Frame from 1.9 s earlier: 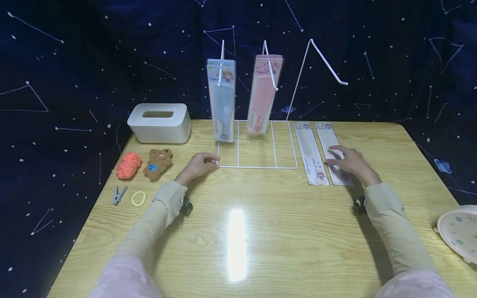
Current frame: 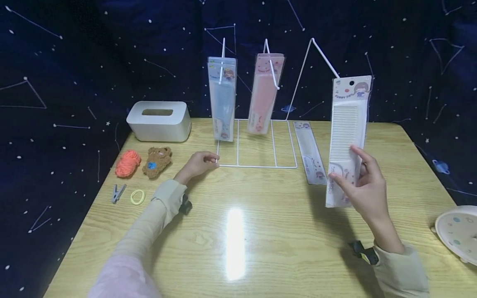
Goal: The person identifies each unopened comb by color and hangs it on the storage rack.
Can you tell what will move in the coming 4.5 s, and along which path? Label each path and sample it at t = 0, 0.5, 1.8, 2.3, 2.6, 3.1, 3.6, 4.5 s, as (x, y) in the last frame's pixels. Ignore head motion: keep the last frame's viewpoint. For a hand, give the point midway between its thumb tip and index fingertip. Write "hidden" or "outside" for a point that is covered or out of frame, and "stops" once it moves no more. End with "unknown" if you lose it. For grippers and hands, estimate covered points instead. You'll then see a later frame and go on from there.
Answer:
packaged white comb: (347, 142) (338, 139) (309, 91) stops
packaged white comb: (311, 151) (311, 151) (311, 151) (310, 152) (313, 157) (333, 163) (355, 149) (321, 113)
right hand: (347, 162) (338, 156) (312, 129) (310, 155) (316, 160) (336, 164) (352, 163) (323, 124)

